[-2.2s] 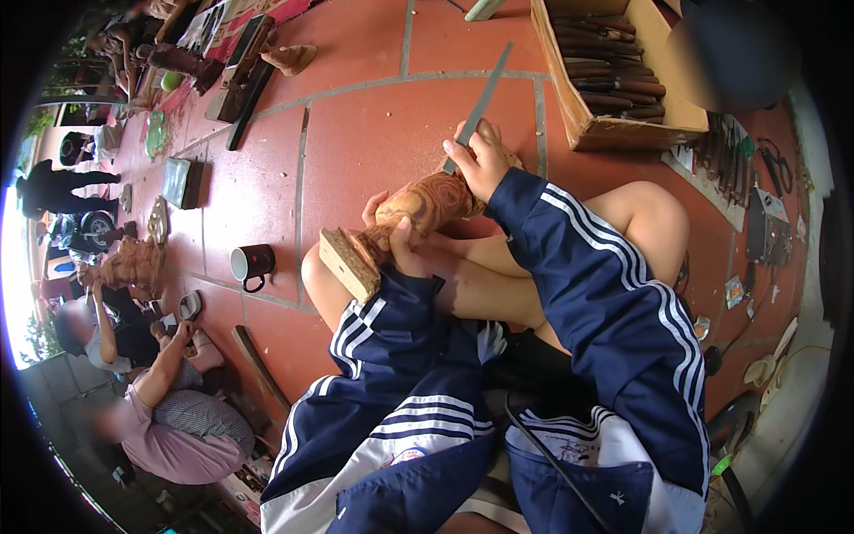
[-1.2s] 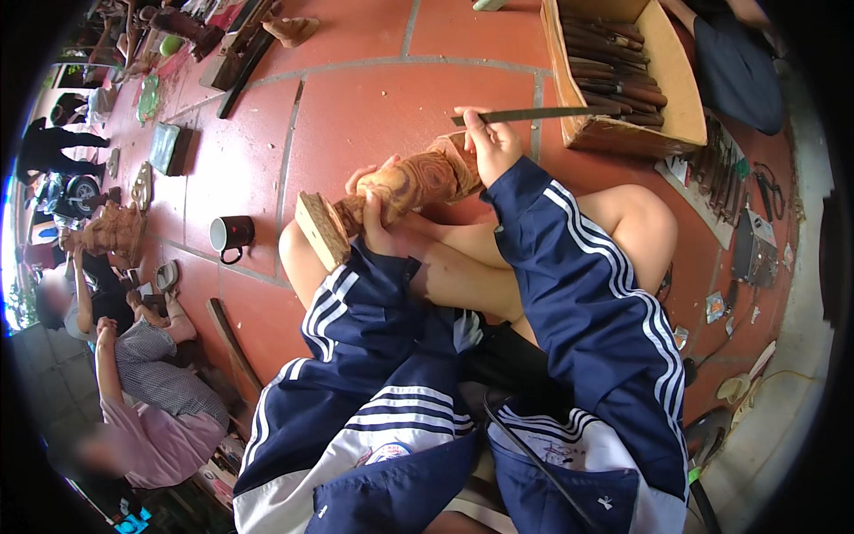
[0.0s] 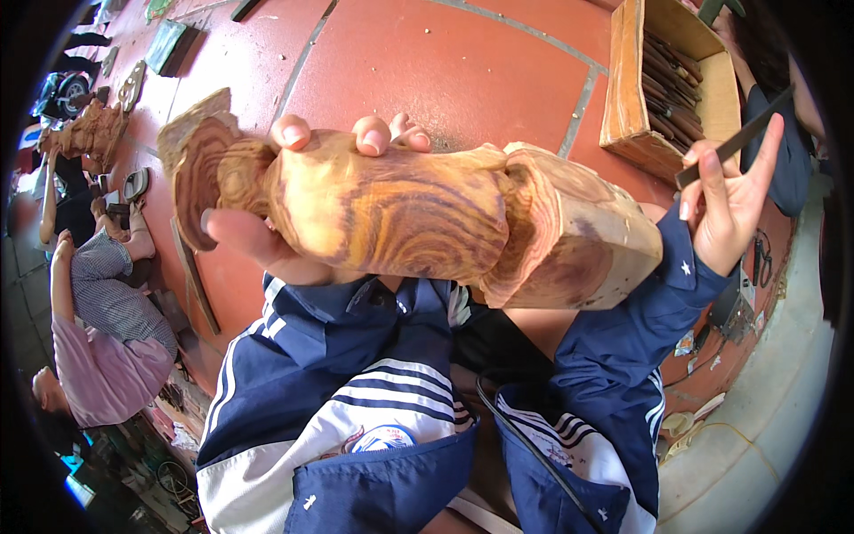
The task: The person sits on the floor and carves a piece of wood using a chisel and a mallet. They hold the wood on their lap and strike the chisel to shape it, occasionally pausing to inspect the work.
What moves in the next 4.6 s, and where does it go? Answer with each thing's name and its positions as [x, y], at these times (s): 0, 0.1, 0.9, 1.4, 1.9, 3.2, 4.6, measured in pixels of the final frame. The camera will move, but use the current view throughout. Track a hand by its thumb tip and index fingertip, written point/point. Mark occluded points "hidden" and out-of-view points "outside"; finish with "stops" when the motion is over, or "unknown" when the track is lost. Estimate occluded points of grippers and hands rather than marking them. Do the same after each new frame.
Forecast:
carved wooden statue: [407, 214] [404, 227] [415, 135] [420, 136] [424, 135] stops
long flat metal chisel blade: [741, 138] [752, 158] [649, 172] [572, 138] [568, 134] [550, 94] [558, 109]
left hand: [220, 224]/[298, 138] [216, 253]/[285, 165] [322, 150]/[361, 107] [349, 140]/[372, 108] [355, 137]/[377, 106] [351, 128]/[380, 99] [352, 130]/[378, 101]
right hand: [710, 152]/[757, 115] [732, 174]/[755, 120] [690, 197]/[640, 168] [600, 134]/[556, 139] [517, 124]/[511, 119] [488, 103]/[481, 113] [489, 109]/[496, 107]

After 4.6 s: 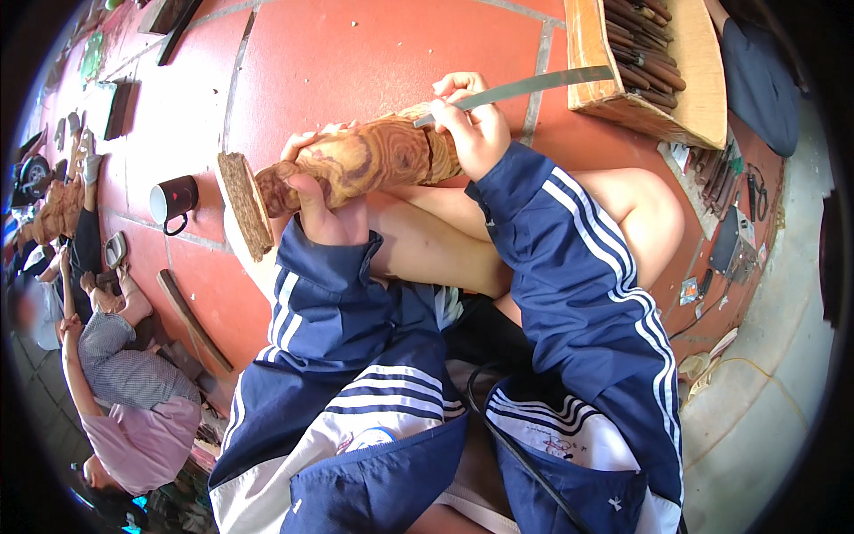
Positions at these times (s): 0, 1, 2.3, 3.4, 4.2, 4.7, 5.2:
left hand: [285, 188]/[308, 137] [286, 185]/[310, 137] [284, 172]/[306, 133] [293, 163]/[304, 128] [295, 164]/[302, 127] unknown

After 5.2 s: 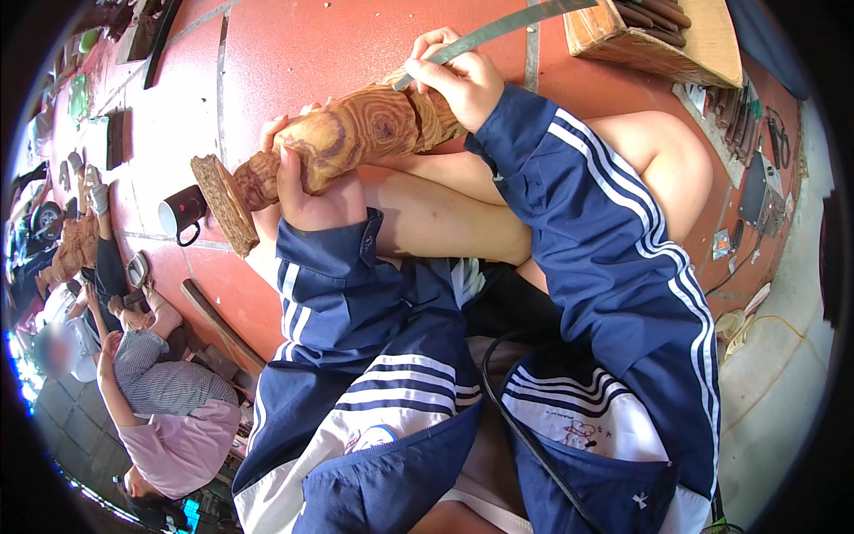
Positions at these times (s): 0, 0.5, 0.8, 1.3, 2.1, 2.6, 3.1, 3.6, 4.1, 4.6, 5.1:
carved wooden statue: [350, 133] [351, 133] [352, 131] hidden hidden [348, 134] [346, 133] [337, 141] stops
long flat metal chisel blade: [494, 31] [490, 29] [497, 30] [495, 32] [487, 32] [486, 34] [501, 40] [469, 79] [473, 53] [468, 47] [450, 47]
right hand: [412, 66]/[414, 69] [407, 70]/[408, 74] [416, 65]/[417, 65] [414, 63]/[416, 62] [412, 64]/[412, 67] [408, 70]/[416, 90] [419, 65]/[423, 88] [360, 122]/[367, 121] [357, 134]/[359, 133] [360, 126]/[358, 131] [365, 119]/[338, 118]

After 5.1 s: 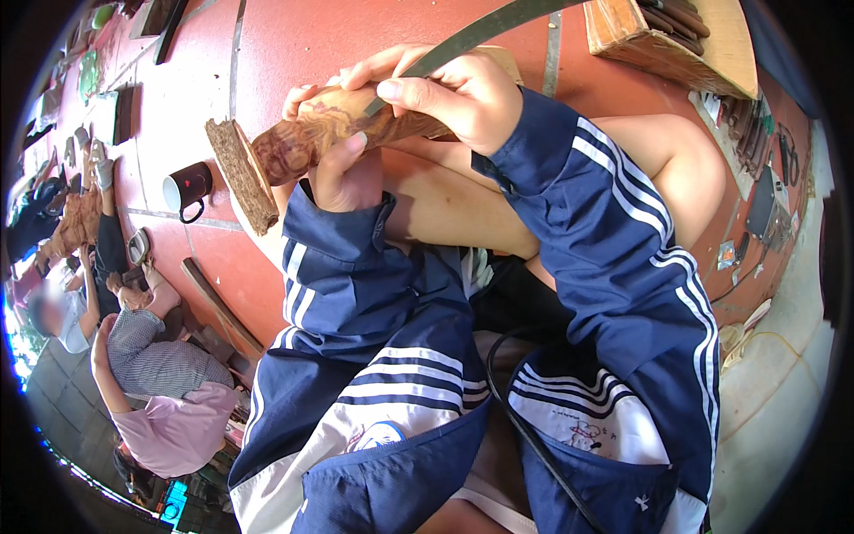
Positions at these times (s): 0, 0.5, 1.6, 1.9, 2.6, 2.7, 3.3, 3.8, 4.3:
carved wooden statue: [355, 120] [356, 120] [357, 114] [345, 123] [382, 100] [351, 116] [372, 120] [376, 118] [382, 125]
long flat metal chisel blade: [483, 29] [489, 28] [487, 23] [455, 23] [660, 69] [642, 58] [646, 61] [647, 53] [646, 40]
left hand: [355, 138]/[306, 85] [346, 141]/[305, 88] [355, 139]/[309, 84] [359, 142]/[311, 86] [376, 102]/[338, 77] [369, 104]/[331, 81] [354, 106]/[334, 87] [359, 105]/[338, 84] [353, 110]/[337, 88]
right hand: [392, 92]/[363, 90] [397, 84]/[370, 87] [390, 80]/[373, 81] [364, 100]/[353, 100] [547, 42]/[526, 36] [571, 38]/[553, 36] [580, 22]/[571, 33] [574, 28]/[573, 27] [580, 33]/[588, 26]

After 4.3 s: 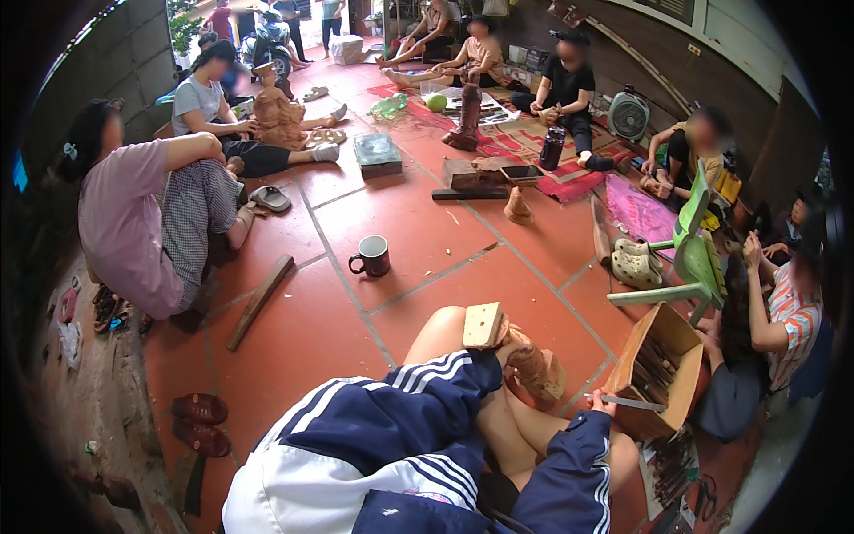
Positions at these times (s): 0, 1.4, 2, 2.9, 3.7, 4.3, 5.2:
long flat metal chisel blade: [627, 402] [625, 391] [605, 379] [597, 356] [577, 370] [576, 358] [576, 372]
left hand: [527, 342]/[523, 331] [532, 343]/[527, 329] [529, 341]/[525, 331] [530, 345]/[522, 331] [517, 341]/[516, 323] [512, 332]/[515, 321] [513, 332]/[514, 322]
right hand: [598, 390]/[604, 389] [591, 392]/[623, 392] [577, 384]/[604, 371] [609, 371]/[598, 366] [611, 374]/[595, 370] [554, 348]/[551, 349] [543, 356]/[543, 357]

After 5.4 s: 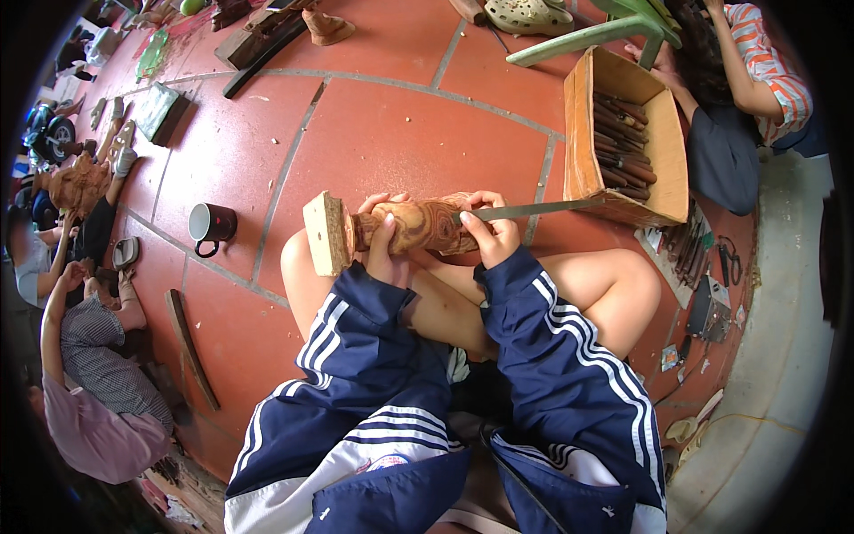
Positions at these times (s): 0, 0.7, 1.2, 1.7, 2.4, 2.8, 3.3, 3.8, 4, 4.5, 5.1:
long flat metal chisel blade: [528, 210] [530, 208] [484, 188] [472, 186] [481, 192] [486, 196] [490, 208] [529, 207] [535, 212] [481, 168] [465, 168]
left hand: [388, 219]/[384, 197] [391, 219]/[385, 196] [374, 232]/[383, 199] [371, 227]/[383, 198] [398, 219]/[385, 197] [397, 218]/[385, 197] [394, 219]/[385, 195] [395, 219]/[384, 197] [397, 217]/[386, 198] [377, 218]/[386, 196] [387, 216]/[391, 196]
right hand: [464, 215]/[471, 204] [471, 211]/[479, 201] [418, 218]/[421, 222] [419, 216]/[420, 222] [425, 214]/[422, 211] [430, 215]/[427, 208] [436, 217]/[433, 212] [462, 212]/[467, 209] [465, 214]/[474, 213] [423, 199]/[420, 200] [419, 195]/[414, 198]

